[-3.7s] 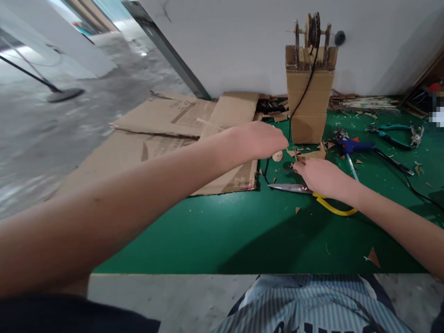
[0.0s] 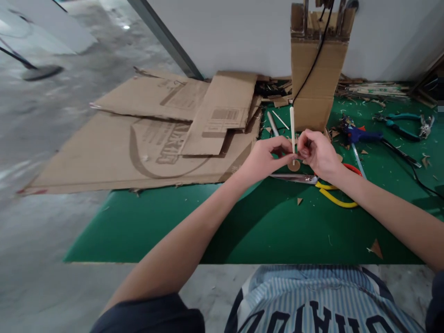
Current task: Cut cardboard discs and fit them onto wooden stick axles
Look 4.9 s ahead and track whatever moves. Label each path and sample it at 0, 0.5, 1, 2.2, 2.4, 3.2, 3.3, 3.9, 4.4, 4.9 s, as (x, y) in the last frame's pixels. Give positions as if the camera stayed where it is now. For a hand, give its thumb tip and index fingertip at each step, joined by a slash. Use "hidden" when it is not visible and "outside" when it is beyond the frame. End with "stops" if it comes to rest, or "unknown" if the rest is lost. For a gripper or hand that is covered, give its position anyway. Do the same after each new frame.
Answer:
long wooden stick: (293, 131) (298, 140) (298, 140) (298, 139) (298, 137) (289, 137) (285, 144) (306, 168) (301, 171) (301, 171)
cardboard disc: (293, 156) (294, 159) (294, 159) (294, 159) (294, 158) (286, 163) (283, 162) (280, 134) stops
thin metal rod: (300, 154) hidden hidden hidden hidden (299, 141) (298, 141) (294, 140) stops
left hand: (296, 157)/(292, 155) (298, 160)/(295, 160) (296, 161)/(294, 160) (295, 161)/(295, 160) (295, 160)/(294, 160) (289, 167)/(291, 164) (287, 166)/(290, 163) (277, 142)/(279, 134) stops
right hand: (302, 122)/(302, 150) (301, 133)/(301, 154) (304, 133)/(304, 159) (306, 142)/(307, 161) (305, 145)/(308, 162) (301, 143)/(301, 156) (297, 153)/(298, 160) (306, 150)/(290, 139) (306, 150)/(295, 139) (298, 145)/(286, 144)

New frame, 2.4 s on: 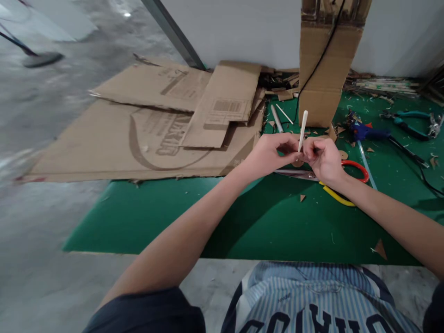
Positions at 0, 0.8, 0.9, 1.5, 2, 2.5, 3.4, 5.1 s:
long wooden stick: (302, 131) (293, 132) (288, 139) (309, 164) (305, 167) (304, 168) (296, 152) hidden
cardboard disc: (298, 154) (289, 159) (286, 157) (284, 129) (283, 128) (282, 129) (281, 131) hidden
thin metal rod: hidden (304, 136) (303, 136) (298, 135) (294, 134) stops
left hand: (299, 155)/(298, 155) (292, 163)/(294, 160) (290, 162)/(293, 158) (281, 137)/(283, 129) (279, 134)/(283, 127) (280, 134)/(284, 127) (281, 138)/(288, 128) unknown
right hand: (310, 140)/(312, 158) (306, 138)/(305, 151) (302, 148)/(302, 156) (311, 145)/(294, 134) (310, 146)/(299, 134) (303, 140)/(289, 138) (302, 145)/(291, 142) (311, 148)/(297, 138)

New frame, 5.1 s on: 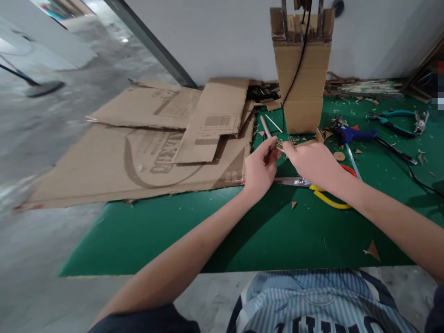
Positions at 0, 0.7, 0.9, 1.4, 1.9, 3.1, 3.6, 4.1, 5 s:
long wooden stick: hidden (312, 175) (309, 173) (295, 160) (309, 173) (308, 167) (299, 153) (284, 151) (275, 134)
cardboard disc: hidden (278, 145) (276, 143) (274, 148) (275, 152) (273, 148) (259, 140) (248, 134) (242, 118)
thin metal rod: (281, 143) (283, 144) (281, 142) (278, 147) (279, 146) (278, 144) (293, 145) (287, 156) (277, 174)
right hand: (299, 154)/(286, 146) (287, 146)/(286, 158) (287, 147)/(284, 153) (287, 148)/(286, 160) (300, 151)/(291, 153) (299, 148)/(290, 152) (304, 140)/(296, 151) (295, 148)/(284, 148) (296, 147)/(297, 156)

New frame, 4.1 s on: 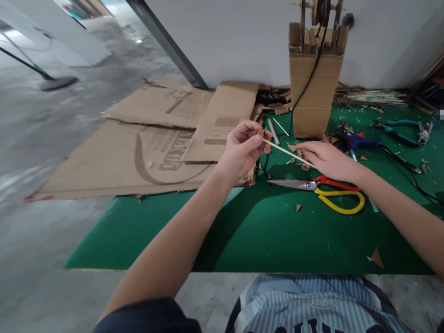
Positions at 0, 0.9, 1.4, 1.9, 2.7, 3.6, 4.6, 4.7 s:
long wooden stick: (293, 154) (284, 137) (286, 141) (287, 144) (279, 144) (269, 125) (283, 107) (291, 107)
cardboard disc: (260, 137) (253, 121) (259, 129) (260, 132) (281, 143) (296, 159) (278, 159) (276, 156)
cardboard disc: (345, 162) (345, 162) (345, 162) (345, 162) (345, 162) hidden hidden (338, 148)
thin metal rod: (298, 159) (288, 176) stops
left hand: (263, 138)/(261, 132) (251, 120)/(253, 114) (264, 138)/(265, 131) (265, 139)/(266, 126) (280, 152)/(286, 139) (293, 167)/(304, 152) (281, 152)/(280, 151) (283, 149)/(279, 154)
right hand: (303, 152)/(291, 151) (304, 151)/(304, 159) (308, 151)/(301, 152) (303, 153)/(299, 155) (292, 167)/(283, 144) (294, 166)/(306, 156) (344, 163)/(348, 159) (337, 156)/(343, 152)

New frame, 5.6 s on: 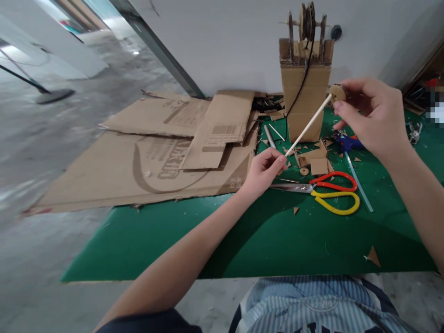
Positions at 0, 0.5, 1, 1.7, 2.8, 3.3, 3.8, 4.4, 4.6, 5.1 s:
long wooden stick: (307, 126) (310, 134) (314, 133) (308, 129) (300, 121) (301, 116) (294, 101) (248, 103) (258, 107) (306, 136)
cardboard disc: hidden hidden hidden (280, 176) (286, 168) (290, 169) (291, 165) (279, 156) (284, 161) hidden
cardboard disc: (336, 93) (337, 97) (335, 98) (300, 140) (291, 146) (294, 147) (291, 162) (278, 153) (282, 158) hidden
cardboard disc: (304, 171) (304, 171) (304, 171) (304, 171) (304, 171) (304, 171) (304, 171) (304, 171) (303, 170) (356, 79)
left hand: (287, 157)/(282, 165) (294, 163)/(294, 165) (298, 164)/(295, 177) (289, 159)/(293, 163) (282, 155)/(289, 145) (291, 178)/(287, 141) (290, 167)/(290, 164) (280, 159)/(275, 155) (282, 162)/(286, 154) (306, 190)/(312, 188)
right hand: (331, 104)/(329, 94) (328, 101)/(330, 97) (329, 105)/(329, 102) (304, 145)/(292, 139) (291, 171)/(283, 144) (298, 171)/(283, 144) (300, 165)/(287, 162) (301, 172)/(301, 168) (306, 172)/(306, 173) (351, 82)/(344, 83)

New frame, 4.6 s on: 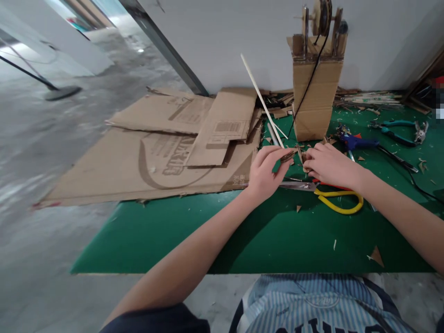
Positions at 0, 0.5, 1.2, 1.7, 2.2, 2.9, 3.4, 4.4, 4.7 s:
long wooden stick: (264, 104) (311, 133) (327, 141) (330, 143) (326, 139) (319, 117) (345, 121) (298, 96) (298, 98)
cardboard disc: (288, 158) hidden hidden hidden hidden (300, 166) (292, 146) (295, 158) (296, 156)
cardboard disc: (287, 155) hidden hidden hidden hidden (301, 164) (294, 146) (296, 155) (296, 154)
cardboard disc: (307, 167) (366, 75) (346, 89) (355, 93) (344, 96) (311, 144) (311, 140) (297, 151) (297, 151)
left hand: (286, 159)/(290, 151) (310, 188)/(316, 186) (315, 192)/(320, 191) (315, 191)/(320, 189) (310, 186)/(318, 185) (295, 168)/(296, 160) (291, 154)/(288, 151) (291, 150)/(293, 160) (295, 159)/(292, 150)
right hand: (310, 171)/(309, 172) (359, 78)/(351, 80) (348, 90)/(341, 96) (345, 93)/(344, 103) (342, 97)/(345, 100) (312, 151)/(314, 150) (310, 147)/(303, 150) (300, 163)/(289, 160) (302, 160)/(293, 152)

